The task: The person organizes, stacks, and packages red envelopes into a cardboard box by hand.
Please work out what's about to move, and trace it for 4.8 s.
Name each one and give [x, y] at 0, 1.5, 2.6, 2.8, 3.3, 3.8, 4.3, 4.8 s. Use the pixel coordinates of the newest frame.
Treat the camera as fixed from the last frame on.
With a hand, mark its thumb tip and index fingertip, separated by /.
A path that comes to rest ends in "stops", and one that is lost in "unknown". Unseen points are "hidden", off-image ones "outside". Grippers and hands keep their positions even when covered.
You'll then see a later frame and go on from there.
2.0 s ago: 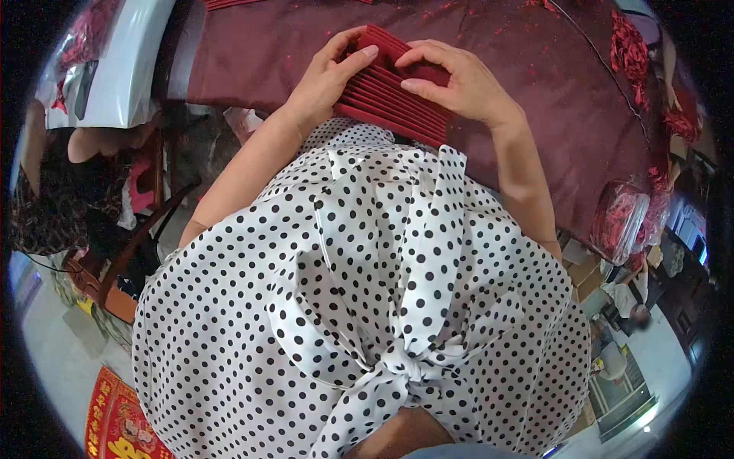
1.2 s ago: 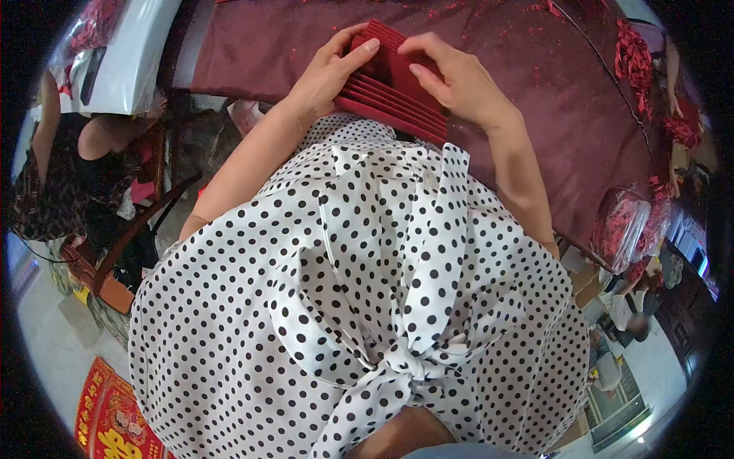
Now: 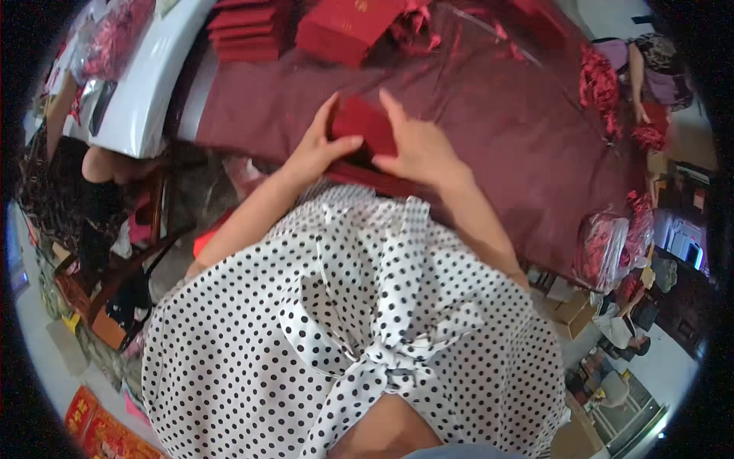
stack of red envelopes: [373, 178] [349, 132] [304, 373] [332, 398] [345, 377] hidden hidden hidden
stack of red envelopes: [364, 124] outside stops
stack of red envelopes with gold text: [344, 25] [344, 25] [344, 25] [344, 25] [344, 25] [344, 25] [344, 25] outside
left hand: [359, 139]/[336, 96] [335, 132]/[339, 120] [311, 380]/[306, 378] [337, 402]/[341, 403] [346, 371]/[367, 381] [205, 185]/[203, 183] outside outside
right hand: [383, 153]/[388, 95] [430, 122]/[398, 136] [299, 246]/[302, 243] [307, 243]/[308, 238] [325, 162]/[327, 157] [359, 93]/[354, 97] outside outside

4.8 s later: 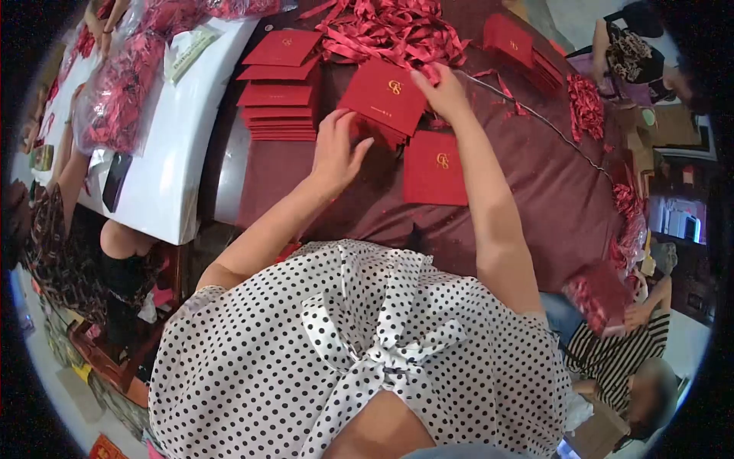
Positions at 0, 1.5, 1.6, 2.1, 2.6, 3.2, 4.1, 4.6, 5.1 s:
stack of red envelopes: [437, 168] [437, 168] [437, 168] [437, 168] [437, 168] [431, 169] [363, 156] [363, 160] [349, 186]
stack of red envelopes with gold text: [382, 101] [305, 175] [274, 187] [247, 169] [248, 159] [221, 152] stops
left hand: [369, 139]/[352, 111] [290, 178]/[282, 141] [257, 181]/[258, 151] [233, 161]/[232, 154] [238, 151]/[225, 138] [356, 162]/[352, 146] [337, 171]/[323, 141] [339, 175]/[326, 146] [339, 176]/[317, 155]
right hand: [410, 74]/[433, 61] [311, 177]/[314, 130] [293, 182]/[301, 137] [297, 127]/[300, 132] [284, 120]/[283, 123] [475, 160]/[474, 164] [360, 170]/[385, 148] [361, 178]/[387, 153] [419, 134]/[424, 139]

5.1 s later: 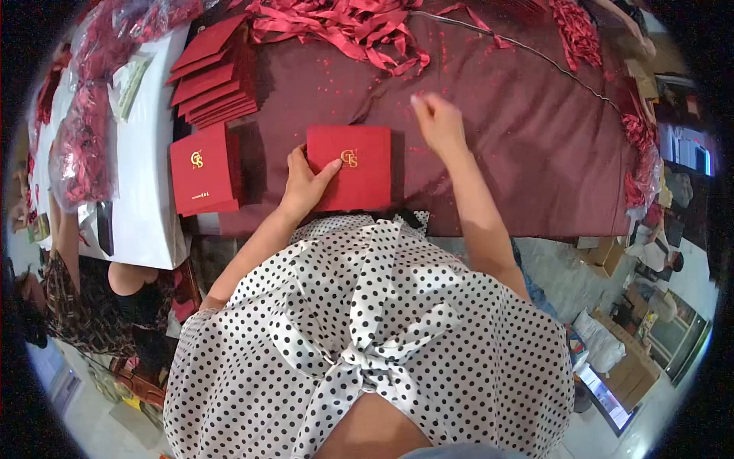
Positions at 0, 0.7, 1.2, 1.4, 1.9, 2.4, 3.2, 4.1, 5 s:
stack of red envelopes: [349, 168] [365, 180] stops
bunch of red ribbons: [344, 29] [341, 1] [377, 57] stops
red ribbon: hidden hidden hidden hidden [478, 157] [512, 205] [477, 237] [435, 261] [430, 257]
left hand: [338, 163]/[309, 145] [324, 154]/[306, 137] [379, 178]/[383, 148] [381, 178]/[385, 146] [462, 146]/[458, 141] [486, 173]/[482, 178] [419, 188]/[419, 177] [360, 187]/[363, 165] [391, 207]/[398, 198]
right hand: [413, 99]/[418, 103] [362, 48]/[360, 30] [454, 116]/[493, 106] [455, 120]/[458, 114] [512, 178]/[506, 160] [554, 223]/[547, 207] [474, 229]/[486, 204] [429, 213]/[429, 207] [412, 205]/[411, 199]

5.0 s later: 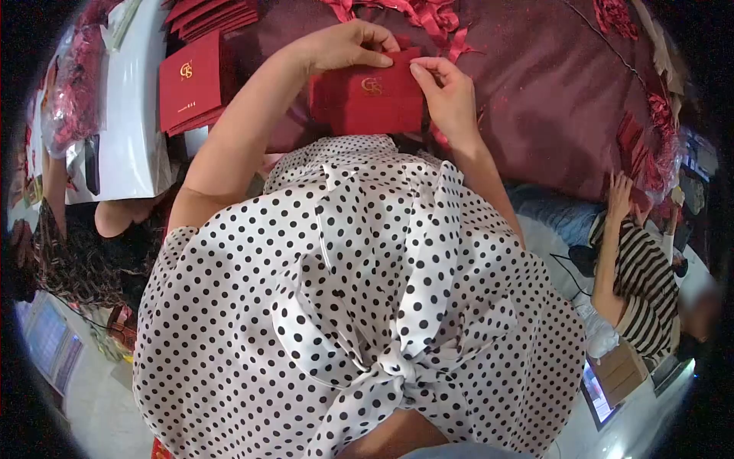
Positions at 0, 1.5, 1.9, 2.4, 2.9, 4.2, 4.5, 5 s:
red envelope with gold logo: [369, 90] [362, 96] [364, 94] [362, 99] [357, 92] [395, 97] [391, 99] [388, 100]
red ribbon: [440, 129] [400, 66] [390, 60] [388, 62] [379, 52] [411, 61] [399, 71] [393, 75]
left hand: [390, 66]/[399, 60] [383, 61]/[383, 63] [385, 62]/[387, 65] [379, 69]/[382, 62] [355, 12]/[357, 4] [367, 48]/[373, 60] [367, 53]/[382, 59] [364, 54]/[378, 58]
right hand: [415, 67]/[414, 63] [399, 74]/[403, 68] [391, 65]/[400, 59] [389, 79]/[396, 66] [393, 84]/[403, 72] [412, 59]/[409, 59] [402, 57]/[395, 57] [392, 65]/[389, 61]

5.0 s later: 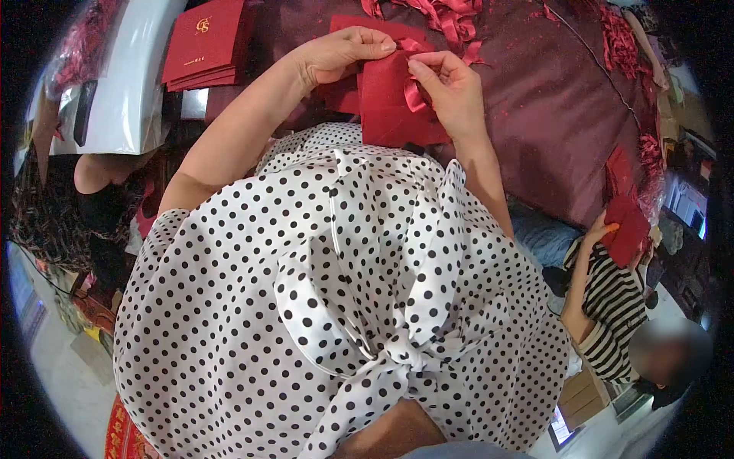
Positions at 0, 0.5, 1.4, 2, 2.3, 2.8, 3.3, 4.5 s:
red envelope with gold logo: [401, 98] [400, 99] [395, 100] [393, 105] [387, 93] [397, 98] [399, 100] [475, 78]
red ribbon: [412, 73] [411, 76] [411, 44] [404, 37] [412, 32] [423, 41] [414, 36] outside
left hand: [389, 47]/[401, 55] [394, 46]/[398, 54] [397, 47]/[388, 55] [394, 49]/[385, 43] [377, 39]/[378, 45] [386, 58]/[396, 56] [395, 27]/[390, 31] outside
right hand: [414, 64]/[411, 59] [406, 68]/[408, 66] [404, 62]/[413, 59] [399, 62]/[405, 59] [395, 66]/[395, 56] [409, 83]/[418, 74] [407, 87]/[421, 82] [524, 13]/[504, 19]

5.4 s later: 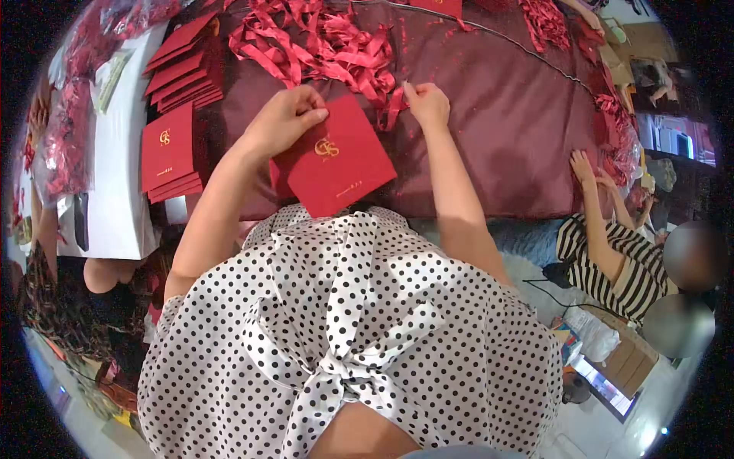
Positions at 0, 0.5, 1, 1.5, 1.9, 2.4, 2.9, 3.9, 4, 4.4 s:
red envelope with gold logo: [335, 157] [329, 157] [326, 163] [326, 169] [329, 177] [329, 178] [330, 176] [336, 174] [336, 174] [331, 168]
red ribbon: [396, 106] [417, 101] [341, 119] [320, 110] [322, 114] [319, 121] [325, 121] [321, 113] stops
left hand: [325, 114]/[319, 113] [320, 117]/[319, 114] [322, 117]/[323, 120] [326, 122]/[322, 126] [315, 118]/[315, 119] [320, 129]/[329, 125] [327, 127]/[326, 130] [316, 137]/[307, 127] [316, 142]/[306, 135] [305, 140]/[297, 136]
right hand: [407, 85]/[420, 90] [478, 88]/[478, 88] [344, 122]/[346, 119] [336, 124]/[343, 124] [322, 131]/[338, 124] [326, 142]/[330, 122] [325, 143]/[332, 124] [342, 141]/[351, 118] [344, 142]/[354, 120] [361, 134]/[370, 121]

